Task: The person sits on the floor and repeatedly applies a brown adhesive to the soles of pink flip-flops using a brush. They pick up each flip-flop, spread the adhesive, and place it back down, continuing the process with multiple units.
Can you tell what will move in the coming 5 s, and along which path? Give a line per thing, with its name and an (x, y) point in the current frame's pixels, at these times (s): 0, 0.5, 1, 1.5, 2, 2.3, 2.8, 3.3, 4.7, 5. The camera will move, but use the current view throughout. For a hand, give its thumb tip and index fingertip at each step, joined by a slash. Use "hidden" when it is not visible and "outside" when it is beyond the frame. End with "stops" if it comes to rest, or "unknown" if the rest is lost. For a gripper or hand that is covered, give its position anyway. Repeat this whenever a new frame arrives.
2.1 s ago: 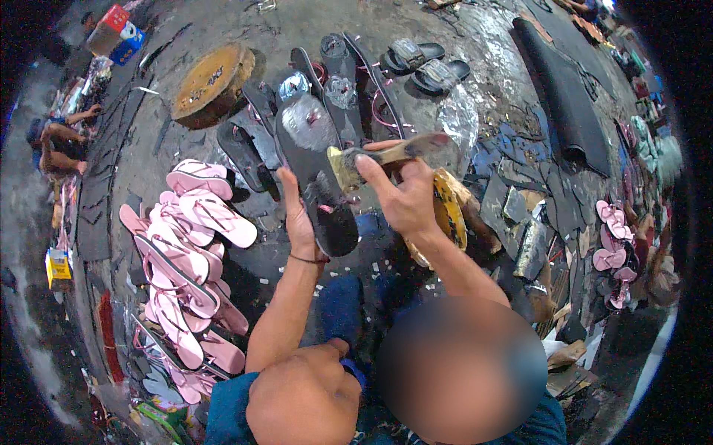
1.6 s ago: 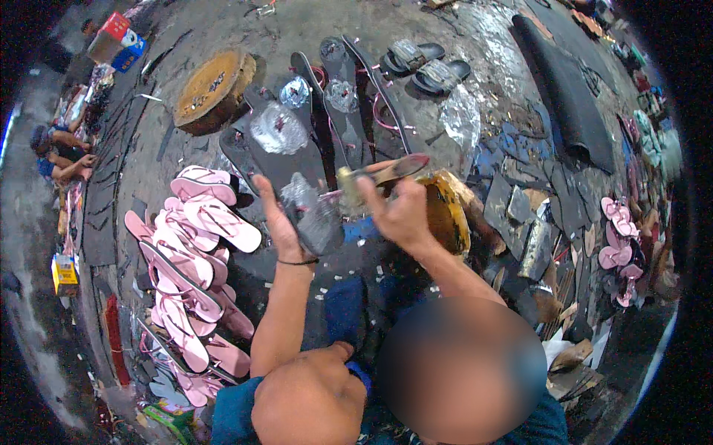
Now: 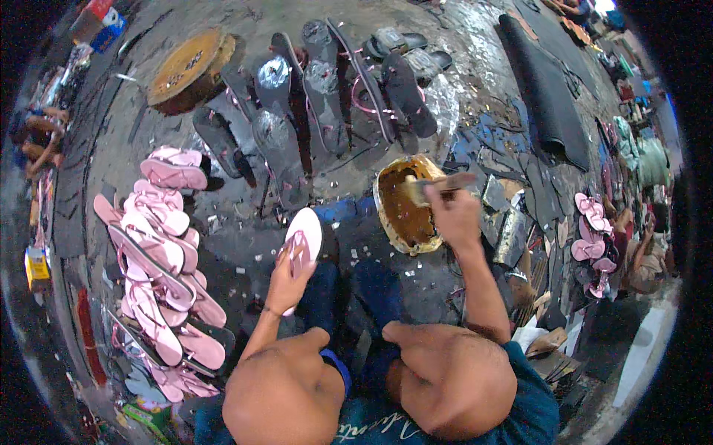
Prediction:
wooden-handled glue brush: (437, 186) (404, 174) (364, 134) (367, 152) (340, 162) (343, 142) (349, 167) (361, 186) (441, 218) (363, 161)
pink flip-flop with black sole: (299, 254) (307, 220) (326, 212) (307, 258) (279, 152) (299, 155) (278, 158) (242, 163) (243, 172) (243, 172)
pink flip-flop with black sole: (175, 171) (175, 171) (175, 171) (175, 171) (175, 171) (175, 171) (175, 171) (175, 171) (307, 243) (323, 230)
left hand: (308, 261)/(300, 245) (278, 185)/(307, 177) (289, 180)/(318, 169) (277, 229)/(318, 224) (246, 148)/(295, 145) (255, 146)/(309, 139) (246, 161)/(286, 151) (223, 167)/(251, 157) (335, 244)/(334, 220) (292, 188)/(319, 177)
right hand: (429, 190)/(438, 188) (385, 185)/(389, 174) (343, 144)/(349, 133) (365, 145)/(354, 148) (322, 171)/(330, 163) (323, 154)/(325, 147) (332, 179)/(340, 172) (346, 195)/(347, 188) (428, 232)/(426, 220) (340, 175)/(345, 160)

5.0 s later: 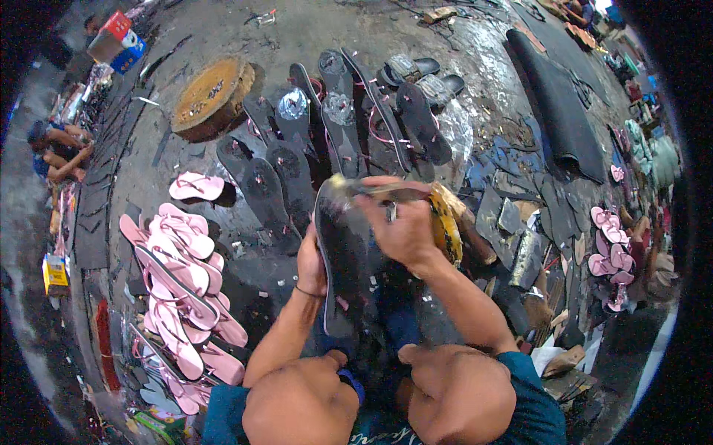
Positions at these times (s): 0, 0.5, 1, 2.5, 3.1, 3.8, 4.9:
wooden-handled glue brush: (379, 191) (389, 180) (379, 190) (378, 210) (418, 223) (468, 246) (367, 229)
pink flip-flop with black sole: (342, 256) (342, 249) (314, 275) (276, 166) (233, 135) stops
pink flip-flop with black sole: (197, 187) (197, 187) (197, 187) (197, 187) (202, 181) (334, 291) (331, 250)
left hand: (312, 217)/(337, 206) (307, 219)/(335, 211) (286, 277)/(324, 268) (258, 163)/(287, 154) (219, 179)/(225, 185) (315, 324)/(305, 307) (308, 226)/(328, 212)
right hand: (358, 206)/(362, 191) (367, 189)/(372, 177) (381, 186)/(372, 186) (363, 217)/(363, 210) (406, 225)/(408, 218) (459, 258)/(469, 251) (352, 240)/(356, 231)

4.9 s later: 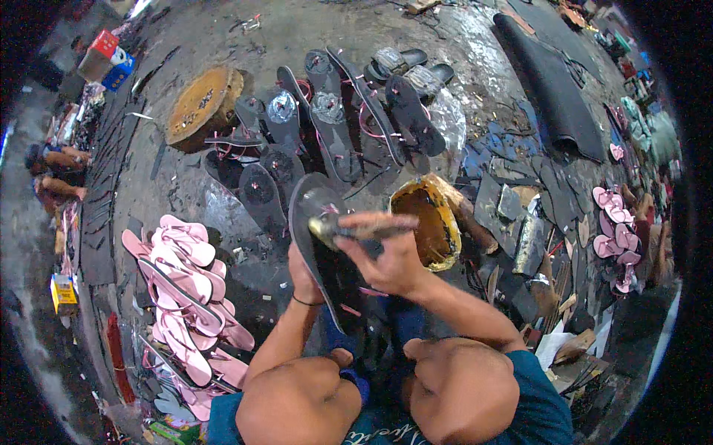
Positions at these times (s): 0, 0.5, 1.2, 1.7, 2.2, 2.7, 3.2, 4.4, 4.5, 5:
wooden-handled glue brush: (360, 227) (384, 183) (362, 180) (357, 207) (366, 197) (412, 221) (431, 218) (342, 210) (360, 193) (367, 195)
pink flip-flop with black sole: (326, 250) (330, 282) (298, 196) (280, 197) (293, 202) (253, 90) stops
pink flip-flop with black sole: (179, 297) (179, 297) (179, 297) (179, 297) (179, 297) (179, 297) (179, 297) (329, 260) (326, 264) (321, 247)
left hand: (305, 228)/(323, 212) (288, 269)/(330, 262) (264, 200)/(314, 188) (242, 203)/(278, 186) (265, 203)/(296, 189) (225, 102)/(250, 86) (255, 267)/(249, 254) (300, 226)/(321, 215) (295, 232)/(314, 221) (292, 227)/(307, 215)
right hand: (345, 239)/(349, 230) (388, 177)/(377, 179) (340, 188)/(339, 181) (336, 220)/(340, 206) (352, 206)/(353, 200) (400, 226)/(401, 217) (431, 216)/(438, 204) (340, 213)/(343, 201) (344, 211)/(346, 196) (346, 200)/(348, 190)

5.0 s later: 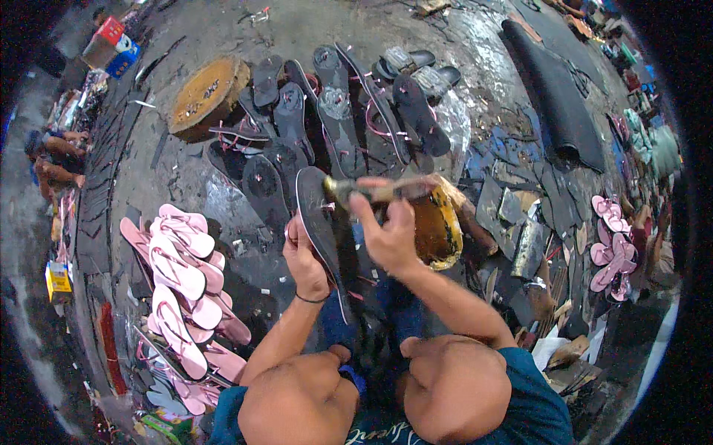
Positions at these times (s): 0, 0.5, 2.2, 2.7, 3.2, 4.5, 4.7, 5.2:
wooden-handled glue brush: (377, 191) (359, 204) (454, 203) (481, 236) (416, 218) (359, 213) (398, 178) (379, 190)
pink flip-flop with black sole: (325, 243) (294, 242) (218, 192) stops
pink flip-flop with black sole: (177, 266) (177, 266) (177, 266) (244, 260) (341, 263) (306, 201) (292, 186) (286, 189)
left hand: (298, 220)/(312, 210) (263, 257)/(313, 242) (214, 250)/(218, 245) (243, 281)/(243, 267) (336, 229)/(349, 220) (276, 211)/(317, 202) (269, 193)/(315, 186) (256, 193)/(297, 180)
right hand: (355, 195)/(357, 185) (352, 205)/(345, 204) (434, 210)/(437, 200) (464, 249)/(474, 238) (401, 229)/(405, 213) (344, 221)/(347, 209) (358, 200)/(362, 192) (361, 199)/(369, 192)

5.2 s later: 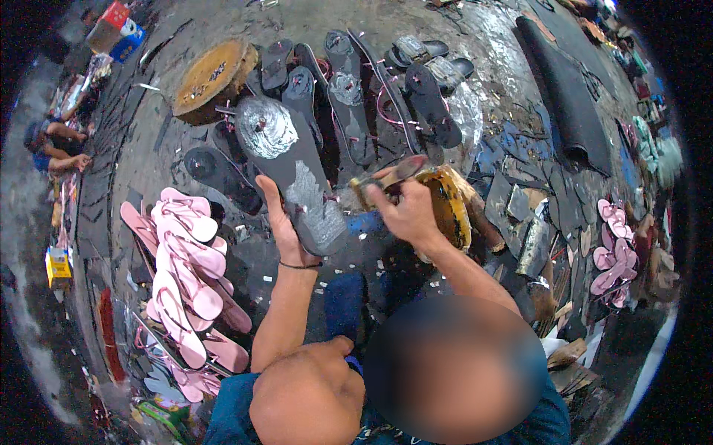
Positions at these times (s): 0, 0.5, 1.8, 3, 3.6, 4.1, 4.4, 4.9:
wooden-handled glue brush: (387, 180) (357, 209) (463, 221) (402, 173) (366, 206) (362, 191) (404, 168) (396, 170)
pink flip-flop with black sole: (291, 176) (330, 168) (378, 107) stops
pink flip-flop with black sole: (193, 249) (193, 249) (174, 249) (347, 240) (335, 234) (296, 174) (293, 169) (285, 162)
left hand: (259, 180)/(302, 167) (317, 173)/(341, 172) (199, 240)/(193, 238) (321, 203)/(343, 195) (296, 210)/(323, 196) (271, 193)/(314, 182) (275, 178)/(306, 166) (252, 176)/(294, 164)
right hand: (369, 189)/(377, 181) (352, 212)/(351, 204) (457, 231)/(469, 215) (375, 196)/(380, 183) (368, 201)/(363, 196) (340, 206)/(343, 194) (365, 184)/(367, 178) (368, 179)/(373, 170)

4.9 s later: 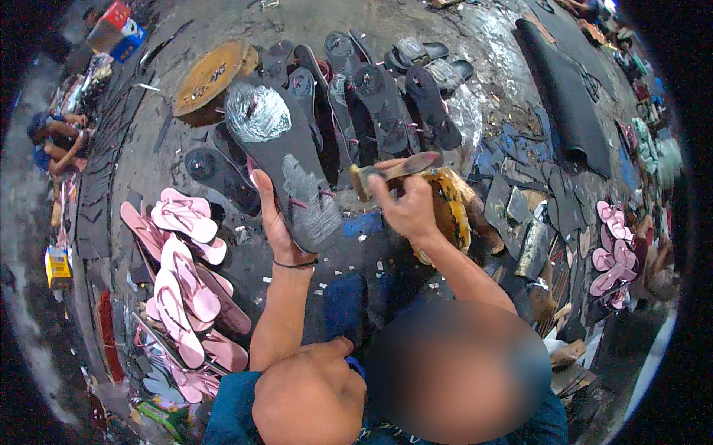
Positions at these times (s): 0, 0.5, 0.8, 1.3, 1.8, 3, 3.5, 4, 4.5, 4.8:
wooden-handled glue brush: (393, 172) (369, 196) (439, 173) (489, 149) (499, 193) (363, 205) (347, 206) (362, 199) (362, 206) (380, 187)
pink flip-flop with black sole: (283, 164) (294, 178) (368, 120) (462, 104) (462, 113) stops
pink flip-flop with black sole: (184, 220) (184, 220) (184, 220) (184, 220) (175, 214) (340, 235) (329, 235) (294, 176) (311, 172) (309, 168)
left hand: (249, 178)/(292, 166) (263, 187)/(307, 179) (312, 176)/(333, 165) (297, 231)/(307, 224) (170, 213)/(173, 214) (303, 211)/(334, 199) (307, 221)/(332, 210) (274, 181)/(316, 174) (278, 177)/(324, 168) (264, 174)/(303, 164)
right hand: (366, 181)/(371, 172) (352, 201)/(351, 201) (421, 174)/(421, 169) (481, 147)/(484, 146) (475, 194)/(481, 183) (352, 211)/(358, 196) (342, 207)/(340, 199) (353, 200)/(359, 188) (352, 205)/(358, 194) (366, 187)/(373, 177)

